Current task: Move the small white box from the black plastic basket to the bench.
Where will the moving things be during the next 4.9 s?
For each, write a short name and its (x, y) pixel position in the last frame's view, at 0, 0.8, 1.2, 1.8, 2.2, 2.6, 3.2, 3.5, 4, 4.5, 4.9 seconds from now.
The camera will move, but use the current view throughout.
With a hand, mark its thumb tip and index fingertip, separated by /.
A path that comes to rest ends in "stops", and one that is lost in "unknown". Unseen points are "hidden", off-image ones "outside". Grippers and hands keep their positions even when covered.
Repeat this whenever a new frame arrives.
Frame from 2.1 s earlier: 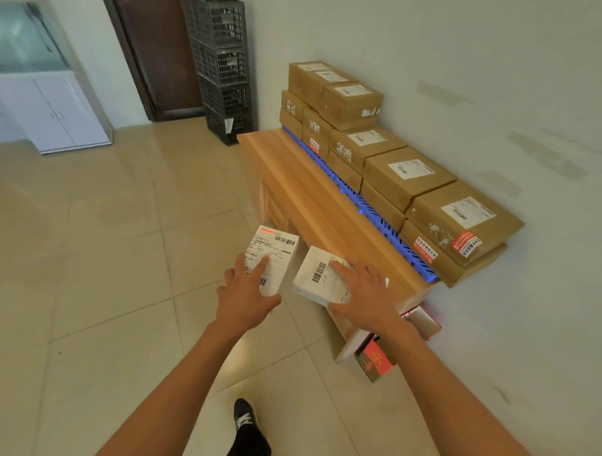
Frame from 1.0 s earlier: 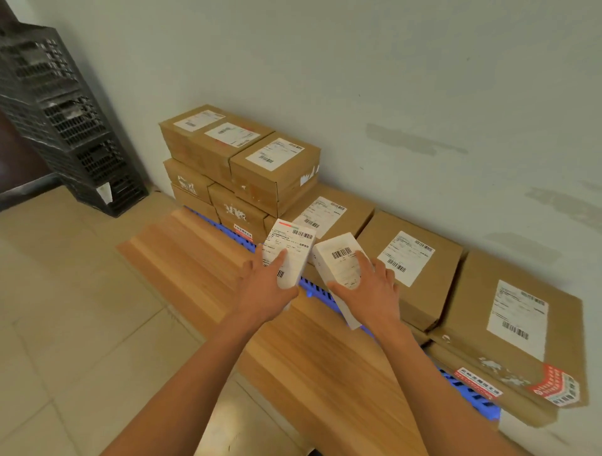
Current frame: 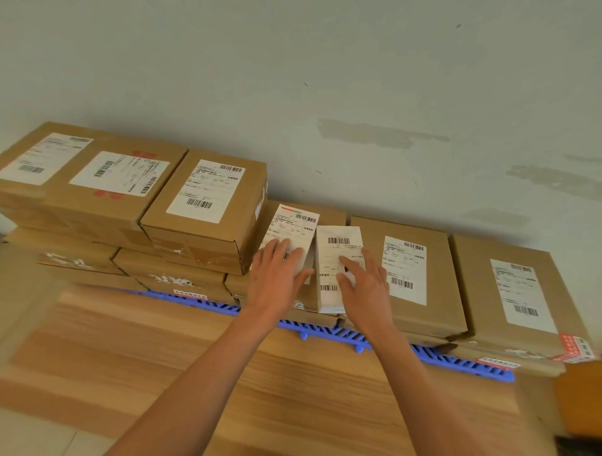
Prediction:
small white box with red-edged label: (286, 237) (273, 231) (272, 237) hidden hidden hidden hidden hidden hidden hidden hidden
small white box with barcode and product picture: (340, 266) (322, 240) (319, 239) (319, 239) hidden hidden hidden hidden hidden hidden hidden
left hand: (308, 267)/(299, 255) (293, 268)/(289, 250) (329, 276)/(327, 255) outside outside outside unknown
right hand: (342, 275)/(342, 256) (322, 256)/(321, 237) (366, 279)/(362, 262) outside outside outside unknown

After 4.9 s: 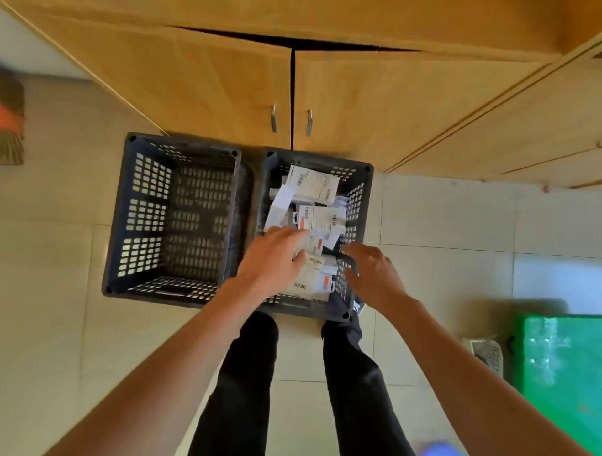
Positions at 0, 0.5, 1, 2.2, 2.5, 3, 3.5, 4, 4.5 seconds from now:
small white box with shipping label: (312, 185) (312, 185) (314, 185) (303, 184) (270, 192) (86, 250) outside hidden hidden
small white box with orange patch and hang tab: (321, 220) (321, 220) (319, 220) (318, 226) (321, 232) (252, 264) outside hidden hidden
left hand: (300, 249)/(301, 244) (309, 210)/(316, 195) (307, 198)/(315, 174) (304, 205)/(296, 168) (270, 223)/(255, 177) (122, 301)/(30, 243) outside unknown
right hand: (348, 271)/(342, 249) (327, 240)/(325, 218) (327, 239)/(322, 210) (309, 247)/(331, 219) (307, 258)/(333, 226) (230, 309)/(276, 239) outside unknown

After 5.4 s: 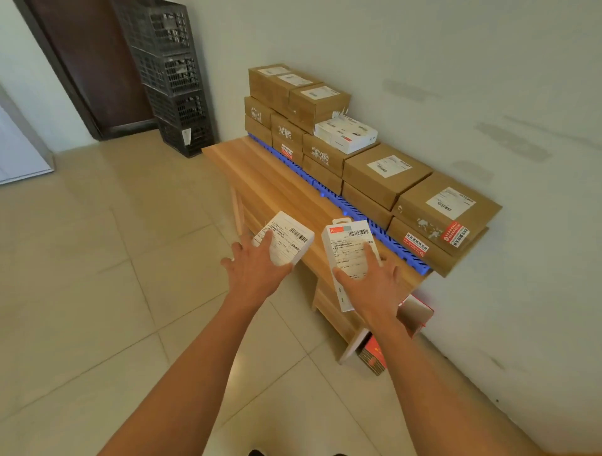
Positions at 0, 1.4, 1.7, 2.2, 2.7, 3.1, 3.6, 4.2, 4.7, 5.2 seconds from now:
small white box with shipping label: (283, 241) (380, 150) (380, 151) (374, 146) (373, 142) (371, 141) (371, 141) hidden hidden hidden
small white box with orange patch and hang tab: (352, 259) (403, 172) (401, 167) (396, 155) (394, 154) (392, 156) (392, 156) hidden hidden hidden
left hand: (293, 263)/(268, 232) (384, 156)/(379, 144) (383, 152)/(383, 146) (366, 143)/(367, 140) (365, 144)/(368, 140) (366, 143)/(368, 139) (432, 178)/(441, 179) outside outside unknown
right hand: (337, 267)/(372, 242) (394, 162)/(417, 166) (393, 162)/(411, 162) (372, 153)/(392, 153) (373, 153)/(390, 153) (375, 151)/(391, 150) (440, 200)/(453, 196) outside outside unknown

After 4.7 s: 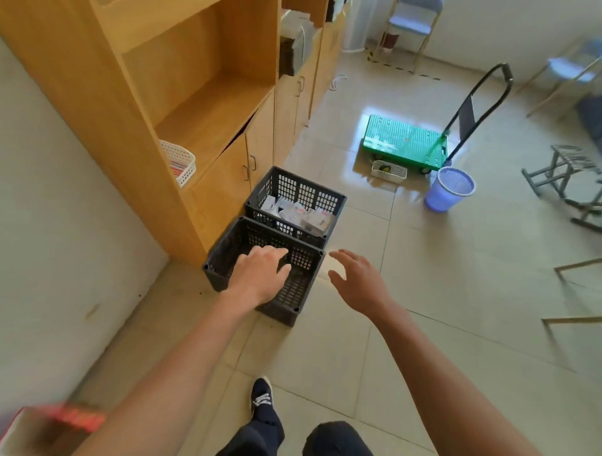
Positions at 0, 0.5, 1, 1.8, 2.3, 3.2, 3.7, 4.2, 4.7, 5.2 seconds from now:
small white box with printed photos: hidden (276, 207) (276, 207) (276, 207) (276, 207) (286, 207) (285, 212) (286, 213) (288, 212) (297, 190)
small white box with round side symbols: hidden hidden (266, 209) (266, 209) (266, 209) (266, 209) (266, 209) (266, 210) (269, 209) (288, 184)
left hand: (290, 262)/(285, 247) (361, 195)/(352, 188) (339, 166)/(330, 166) (300, 187)/(291, 188) (286, 208)/(275, 207) (290, 220)/(277, 205) (290, 220)/(277, 215) (292, 220)/(277, 217) (296, 217)/(280, 216) (306, 197)/(288, 196)
right hand: (330, 270)/(331, 250) (391, 202)/(387, 194) (365, 165)/(357, 161) (317, 190)/(310, 188) (305, 204)/(298, 202) (306, 211)/(290, 208) (299, 209)/(288, 205) (279, 205)/(268, 200) (280, 205)/(273, 200) (298, 186)/(292, 178)

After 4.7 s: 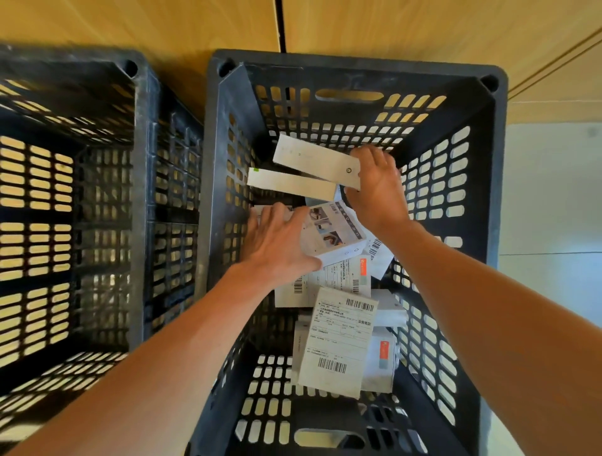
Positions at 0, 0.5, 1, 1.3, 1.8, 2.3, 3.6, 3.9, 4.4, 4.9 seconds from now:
small white box with printed photos: (315, 234) (321, 281) hidden hidden hidden hidden hidden hidden hidden hidden
small white box with round side symbols: (320, 162) (390, 189) hidden hidden hidden hidden hidden hidden hidden hidden
left hand: (320, 263)/(306, 206) (330, 352)/(292, 234) unknown
right hand: (350, 189)/(354, 156) (409, 262)/(450, 198) unknown

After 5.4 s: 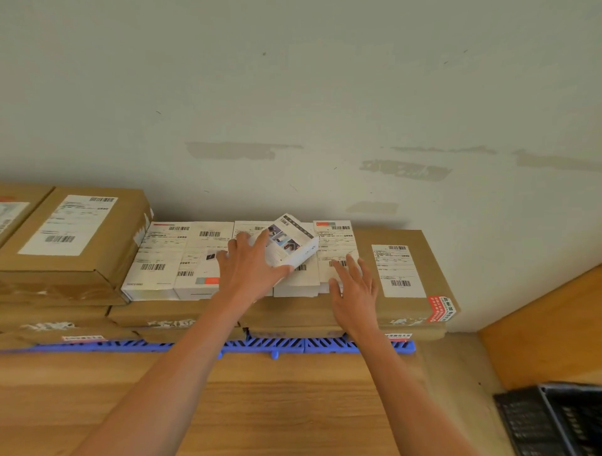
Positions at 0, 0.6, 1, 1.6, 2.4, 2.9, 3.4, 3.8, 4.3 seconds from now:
small white box with printed photos: (286, 244) (392, 224) (415, 244) (390, 255) (391, 262) hidden hidden hidden hidden
left hand: (292, 266)/(267, 231) (388, 211)/(382, 221) (388, 244)/(382, 233) (363, 274)/(355, 259) (474, 304)/(469, 284) outside outside outside outside
right hand: (333, 279)/(334, 262) (384, 250)/(404, 219) (400, 263)/(412, 236) (373, 268)/(380, 250) (508, 330)/(501, 313) outside outside outside outside

